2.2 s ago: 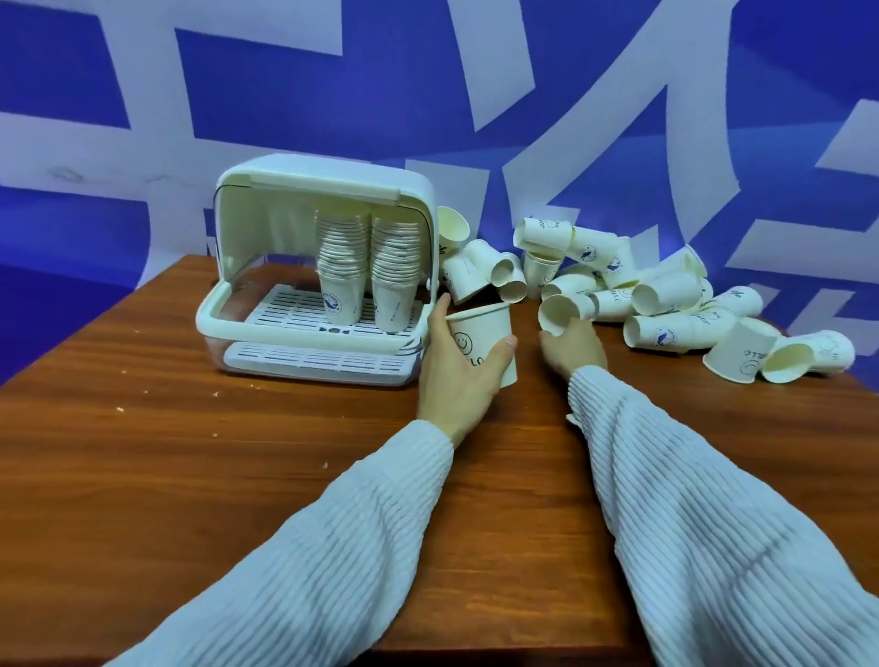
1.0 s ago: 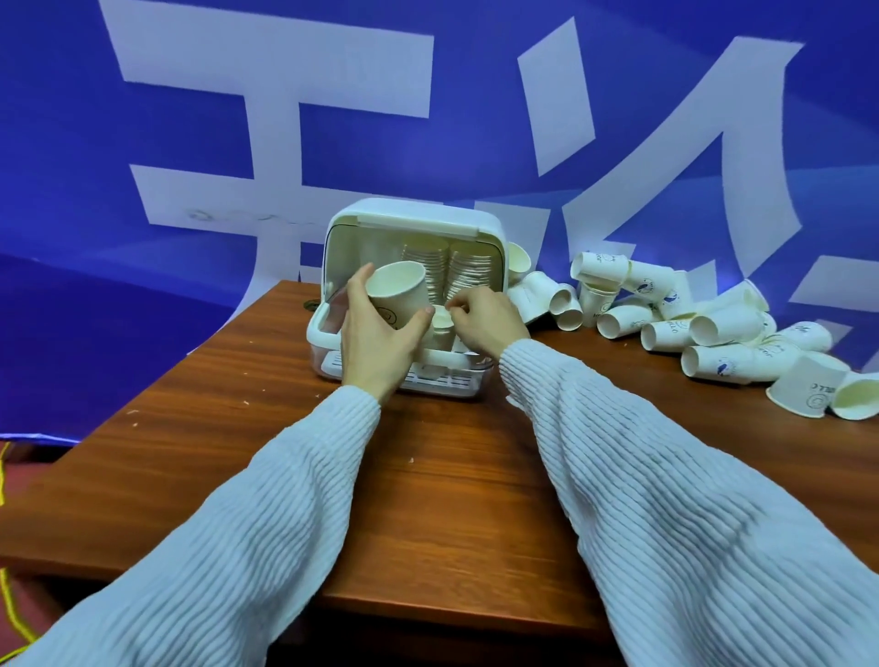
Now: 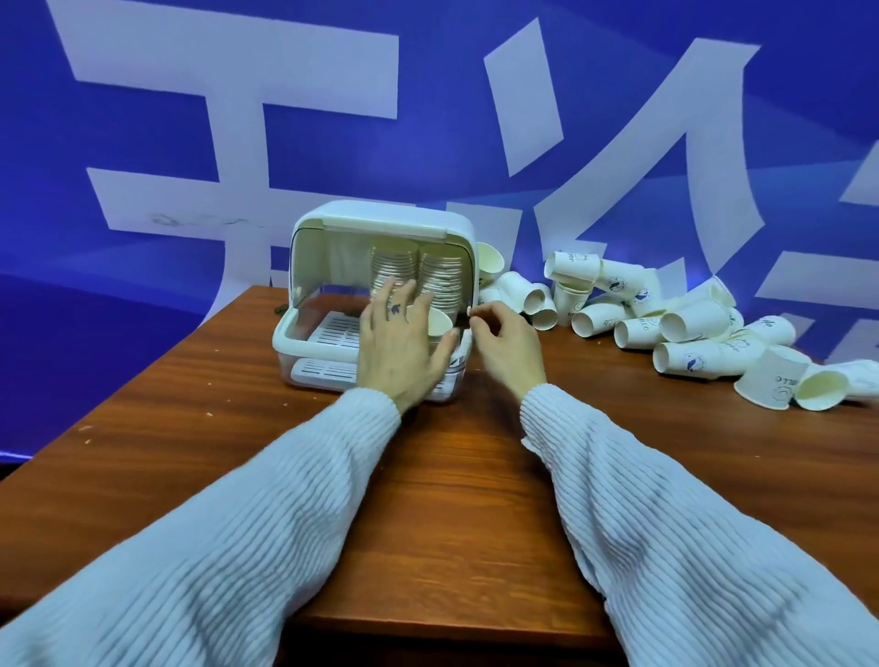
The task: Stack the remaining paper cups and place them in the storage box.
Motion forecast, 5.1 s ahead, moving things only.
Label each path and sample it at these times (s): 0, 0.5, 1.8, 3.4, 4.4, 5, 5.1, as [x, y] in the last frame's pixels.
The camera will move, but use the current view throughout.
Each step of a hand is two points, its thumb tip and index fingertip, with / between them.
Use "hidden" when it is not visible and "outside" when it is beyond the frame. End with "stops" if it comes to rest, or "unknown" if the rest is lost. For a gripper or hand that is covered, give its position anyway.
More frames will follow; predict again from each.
white paper cup: [494, 298] [496, 302] [489, 360] [383, 264] [407, 327] stops
white paper cup: [521, 292] [521, 292] [521, 292] [421, 325] hidden hidden hidden
left hand: [453, 332]/[429, 297] [518, 398]/[519, 359] [505, 389]/[489, 337] [394, 264]/[349, 236] unknown
right hand: [476, 318]/[468, 316] [493, 312]/[504, 287] [515, 350]/[493, 361] [438, 315]/[445, 290] unknown

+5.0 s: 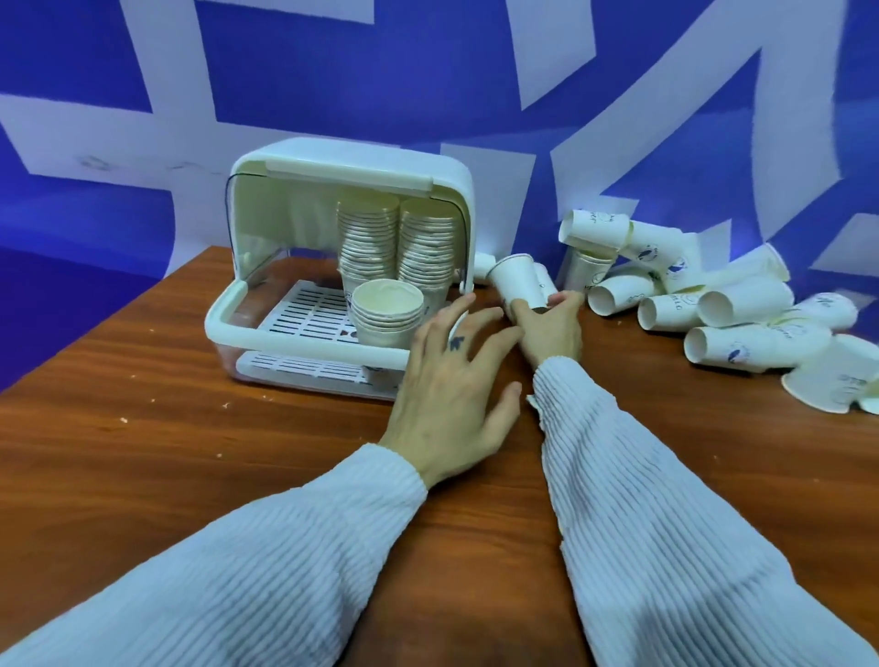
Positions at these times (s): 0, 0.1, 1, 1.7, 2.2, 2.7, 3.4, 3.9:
white paper cup: [524, 289] [524, 292] [429, 294] [271, 225] [275, 223] [377, 265] [371, 290] [371, 290]
white paper cup with bear print: [545, 281] [544, 283] [535, 312] [394, 258] [377, 294] hidden hidden hidden

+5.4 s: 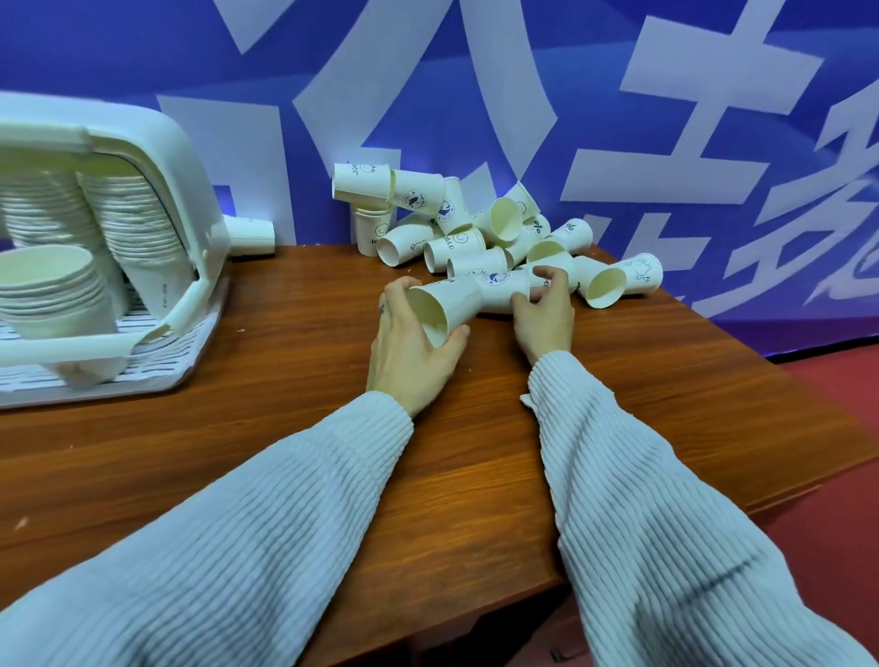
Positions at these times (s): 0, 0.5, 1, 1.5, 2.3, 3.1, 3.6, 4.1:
white paper cup with blue logo: [445, 307] [372, 291] outside outside hidden [35, 259] stops
white paper cup with blue logo: [505, 290] [455, 290] [9, 197] [33, 272] hidden hidden hidden hidden
white paper cup with blue logo: [478, 265] [478, 265] [478, 265] [478, 265] [478, 265] [478, 265] [462, 289] [447, 302]
white paper cup with bear print: [552, 270] [552, 270] [552, 270] [552, 270] [552, 270] [552, 270] [552, 270] [533, 268]
left hand: [464, 325]/[416, 282] [388, 307]/[323, 245] outside outside [107, 259]/[81, 195] [452, 331]/[441, 304] [442, 322]/[420, 270] [463, 324]/[436, 272]
right hand: [520, 298]/[533, 274] [485, 297]/[486, 283] [35, 196]/[36, 194] [19, 309]/[50, 300] [138, 289]/[156, 203] [491, 293]/[532, 263] [482, 284]/[481, 295] [537, 260]/[554, 235]

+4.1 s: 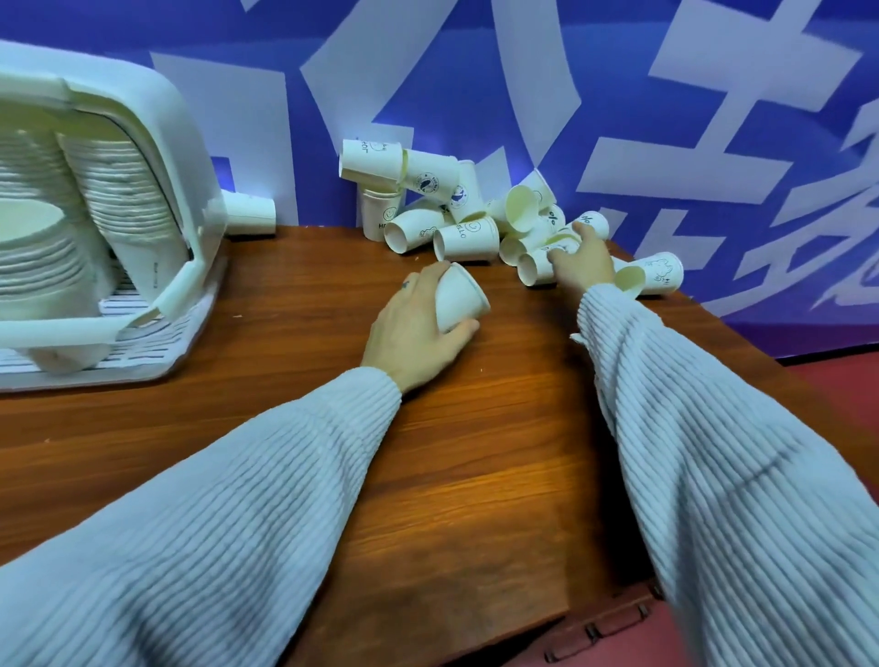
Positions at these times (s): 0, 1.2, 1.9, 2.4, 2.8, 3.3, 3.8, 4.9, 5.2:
white paper cup with blue logo: [460, 296] [12, 196] outside outside outside outside hidden hidden hidden
white paper cup with bear print: [547, 261] [203, 188] outside hidden hidden hidden hidden hidden hidden
white paper cup with percent sign: hidden [565, 250] [565, 250] [565, 250] [565, 250] [565, 250] [565, 250] [572, 292] [568, 287]
white paper cup with black drawing: [659, 274] [659, 274] [659, 274] [659, 274] [659, 274] [659, 274] [659, 274] [627, 263] [632, 259]
left hand: [476, 320]/[449, 262] [74, 187]/outside outside [40, 226]/outside [129, 232]/[119, 176] [496, 300]/[501, 242] [579, 320]/[582, 279] [591, 307]/[579, 250] [593, 300]/[573, 244]
right hand: [554, 254]/[573, 228] [233, 176]/[230, 171] outside [26, 173]/[64, 168] [169, 229]/[174, 220] [517, 294]/[504, 267] [593, 298]/[590, 289] [646, 262]/[664, 250] [650, 264]/[653, 255]

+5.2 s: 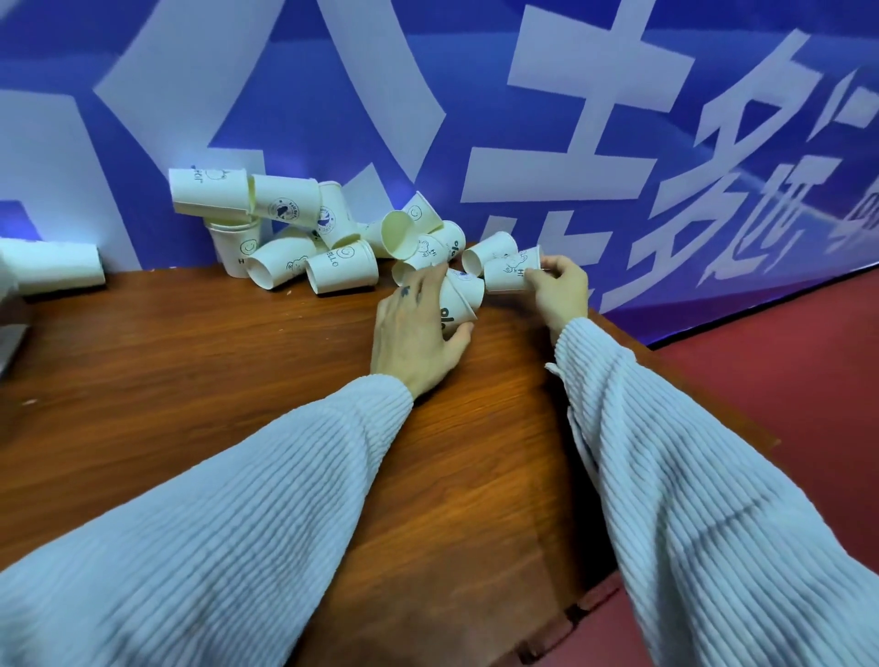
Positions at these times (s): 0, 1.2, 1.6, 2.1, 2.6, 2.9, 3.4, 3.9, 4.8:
white paper cup with percent sign: [452, 307] outside outside outside outside outside stops
white paper cup with black drawing: [512, 270] outside outside outside hidden hidden hidden hidden hidden
white paper cup with blue logo: [468, 290] [468, 290] [468, 290] [468, 290] [468, 290] [468, 290] [468, 290] [434, 291] [300, 342]
left hand: [469, 322]/[441, 265] outside unknown
right hand: [529, 273]/[532, 264] outside outside outside outside outside [230, 376]/[217, 351] [444, 321]/[447, 270] [350, 254]/[356, 262]

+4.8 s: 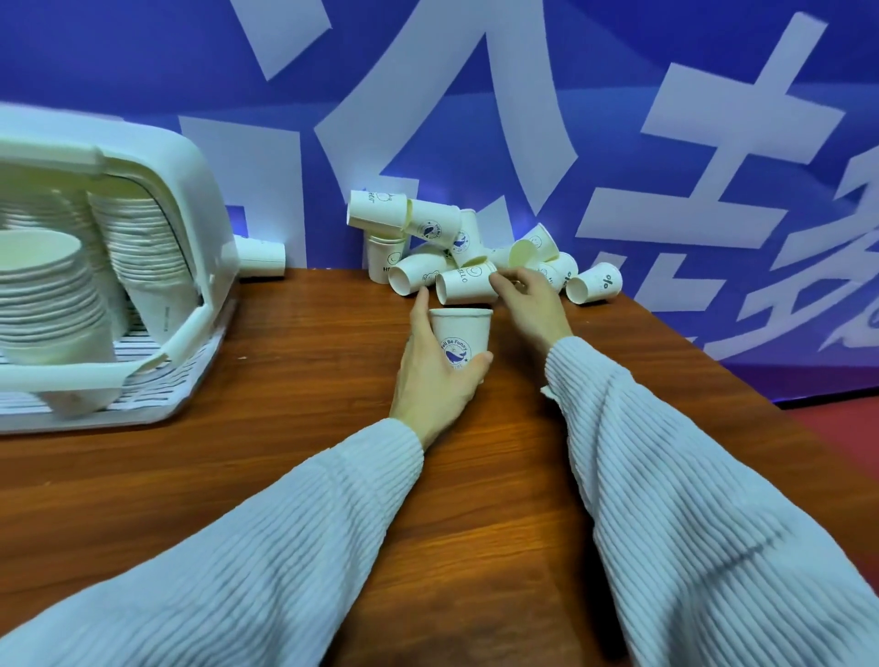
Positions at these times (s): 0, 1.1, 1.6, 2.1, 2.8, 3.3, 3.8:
white paper cup with blue logo: [460, 340] [261, 272] outside outside hidden hidden hidden
white paper cup with black print: [530, 250] [352, 252] outside outside hidden hidden hidden
stack of nested paper cups: [52, 319] [52, 319] [52, 319] [52, 319] outside outside hidden
left hand: [493, 356]/[426, 283] [298, 272]/[209, 199] outside outside [2, 273]/outside outside outside
right hand: [491, 273]/[489, 280] [378, 257]/[347, 246] [19, 200]/outside [25, 253]/[12, 215] [58, 334]/[75, 276] [69, 346]/[81, 307] [65, 345]/[66, 331]

